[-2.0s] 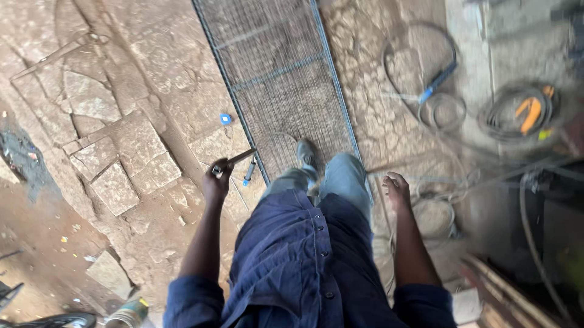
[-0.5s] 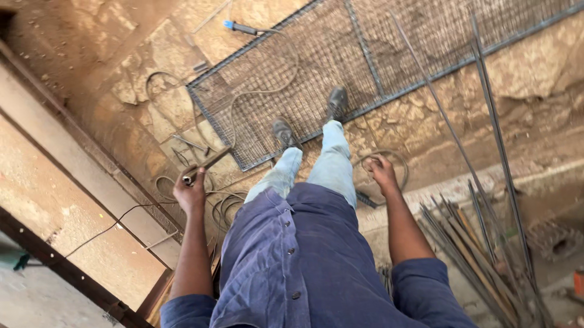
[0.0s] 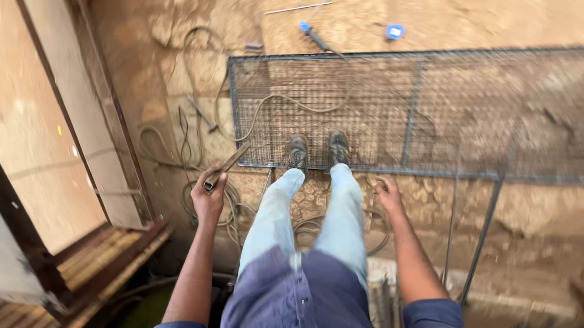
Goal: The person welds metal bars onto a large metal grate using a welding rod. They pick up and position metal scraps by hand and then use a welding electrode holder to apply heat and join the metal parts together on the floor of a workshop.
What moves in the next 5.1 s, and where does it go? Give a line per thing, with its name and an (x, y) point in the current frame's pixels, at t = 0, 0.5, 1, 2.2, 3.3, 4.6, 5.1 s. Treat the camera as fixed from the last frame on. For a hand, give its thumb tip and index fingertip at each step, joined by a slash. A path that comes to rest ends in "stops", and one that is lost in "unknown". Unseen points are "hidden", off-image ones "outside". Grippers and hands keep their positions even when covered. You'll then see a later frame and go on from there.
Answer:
square metal tube: (228, 165) (214, 126) (207, 102) (218, 90) (233, 94) (240, 98) (244, 91)
blue and black electrode holder: (314, 36) (314, 36) (242, 78) (270, 90) (277, 94) (280, 103) (278, 94)
thin grey welding rod: (314, 9) (314, 9) (310, 5) (327, 44) (288, 61) (278, 64) (283, 67)
left hand: (225, 175)/(218, 169) (211, 130)/(207, 128) (206, 97)/(205, 99) (214, 86)/(211, 86) (236, 90)/(235, 91) (234, 111)/(232, 110) (238, 102)/(236, 104)
right hand: (372, 179)/(374, 173) (346, 73)/(351, 67) (318, 62)/(320, 48) (329, 93)/(334, 84) (315, 102)/(324, 84) (311, 104)/(318, 87) (313, 102)/(318, 88)

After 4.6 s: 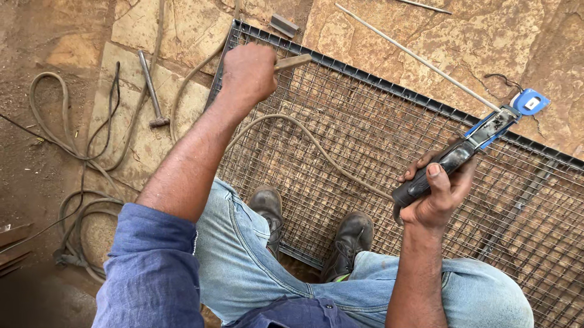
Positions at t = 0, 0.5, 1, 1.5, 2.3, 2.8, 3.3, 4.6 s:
square metal tube: (285, 64) (299, 58) (309, 53) (310, 52) hidden hidden hidden hidden
blue and black electrode holder: (454, 157) (443, 153) (375, 163) (357, 154) (347, 155) (348, 150) (332, 155) (332, 163)
thin grey welding rod: (418, 57) (406, 66) (366, 92) (348, 90) (338, 98) (338, 93) (325, 99) (328, 104)
left hand: (264, 76)/(261, 72) (280, 68)/(276, 68) (295, 69)/(292, 72) (295, 67)/(296, 72) (295, 52)/(293, 52) (289, 57)/(287, 62) (291, 56)/(290, 58) (293, 53)/(294, 56)
right hand: (433, 165)/(454, 140) (424, 157)/(440, 138) (355, 165)/(372, 158) (334, 153)/(354, 149) (324, 155)/(342, 151) (324, 153)/(342, 147) (312, 164)/(337, 153) (311, 165)/(330, 162)

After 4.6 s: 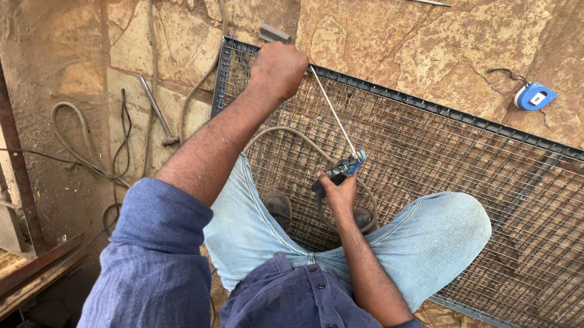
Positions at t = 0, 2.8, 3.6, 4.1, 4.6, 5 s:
square metal tube: hidden hidden (318, 66) (276, 130) stops
blue and black electrode holder: (342, 170) outside (475, 88) (427, 92) (411, 79) (408, 76)
thin grey welding rod: (333, 109) hidden outside (300, 22) (271, 29) (278, 20)
left hand: (288, 68)/(289, 70) (423, 115)/(426, 103) (308, 121)/(321, 107) (362, 49)/(383, 23) (357, 50)/(363, 39) (357, 46)/(365, 36)
right hand: (320, 175)/(340, 168) outside (440, 99)/(448, 82) (389, 109)/(413, 88) (385, 105)/(398, 102) (385, 101)/(398, 102)

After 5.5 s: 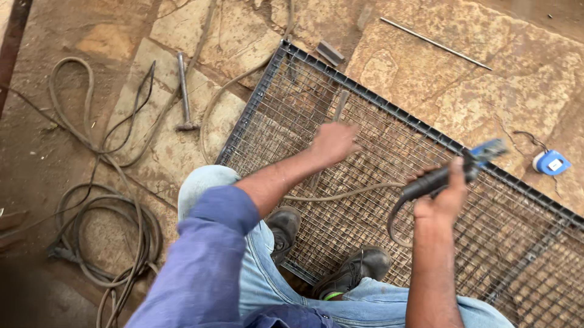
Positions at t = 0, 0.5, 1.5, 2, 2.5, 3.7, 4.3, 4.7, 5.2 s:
square metal tube: (334, 123) (330, 128) hidden hidden (309, 44) (284, 48) (293, 44) (294, 42) (277, 60)
blue and black electrode holder: (452, 173) (446, 171) hidden hidden hidden (489, 207) (467, 197) (470, 201) (483, 220)
left hand: (359, 145)/(350, 132) (329, 161)/(321, 153) (397, 136)/(399, 131) unknown
right hand: (457, 161)/(445, 166) (457, 160)/(441, 164) (426, 160)/(410, 163) unknown

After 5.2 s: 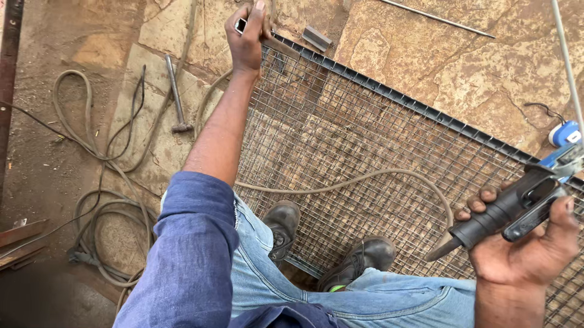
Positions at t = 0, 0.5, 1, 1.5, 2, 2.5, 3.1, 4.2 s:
square metal tube: (269, 40) (277, 42) (282, 54) (263, 46) (270, 47) (276, 48) (275, 63) hidden
blue and black electrode holder: (520, 199) (527, 203) (527, 205) (514, 195) (502, 194) (497, 191) (506, 196) (443, 189)
thin grey welding rod: (568, 64) (582, 71) (572, 60) (537, 40) (502, 47) (486, 62) (497, 55) (386, 104)
left hand: (260, 9)/(262, 27) (281, 30)/(261, 13) (265, 58)/(260, 46) (242, 43)/(240, 36) (252, 40)/(249, 23) (269, 46)/(262, 27) (264, 63)/(251, 51) (289, 41)/(284, 18)
right hand: (564, 209)/(503, 196) (577, 214)/(515, 198) (581, 218)/(513, 195) (561, 201)/(508, 192) (542, 197)/(492, 191) (533, 186)/(489, 185) (547, 196)/(496, 192) (435, 197)/(438, 188)

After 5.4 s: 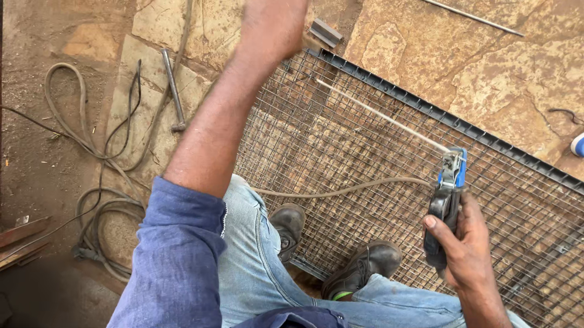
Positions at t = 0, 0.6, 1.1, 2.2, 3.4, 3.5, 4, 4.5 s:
blue and black electrode holder: (445, 202) (435, 197) (392, 172) (349, 145) (346, 150) (348, 152) (356, 168) (353, 166)
thin grey welding rod: (383, 116) (370, 114) (345, 112) (327, 95) (326, 97) (327, 100) (332, 105) (332, 107)
left hand: (297, 36)/(290, 11) (289, 30)/(292, 28) (318, 47)/(320, 38) (303, 48)/(305, 38) (306, 42)/(309, 33) (304, 41)/(307, 31) (302, 47)/(299, 34) (304, 45)/(306, 35)
right hand: (428, 219)/(442, 193) (413, 216)/(430, 196) (368, 195)/(388, 173) (331, 163)/(354, 145) (329, 167)/(345, 154) (330, 169)/(346, 155) (336, 184)/(354, 172) (334, 182)/(352, 168)

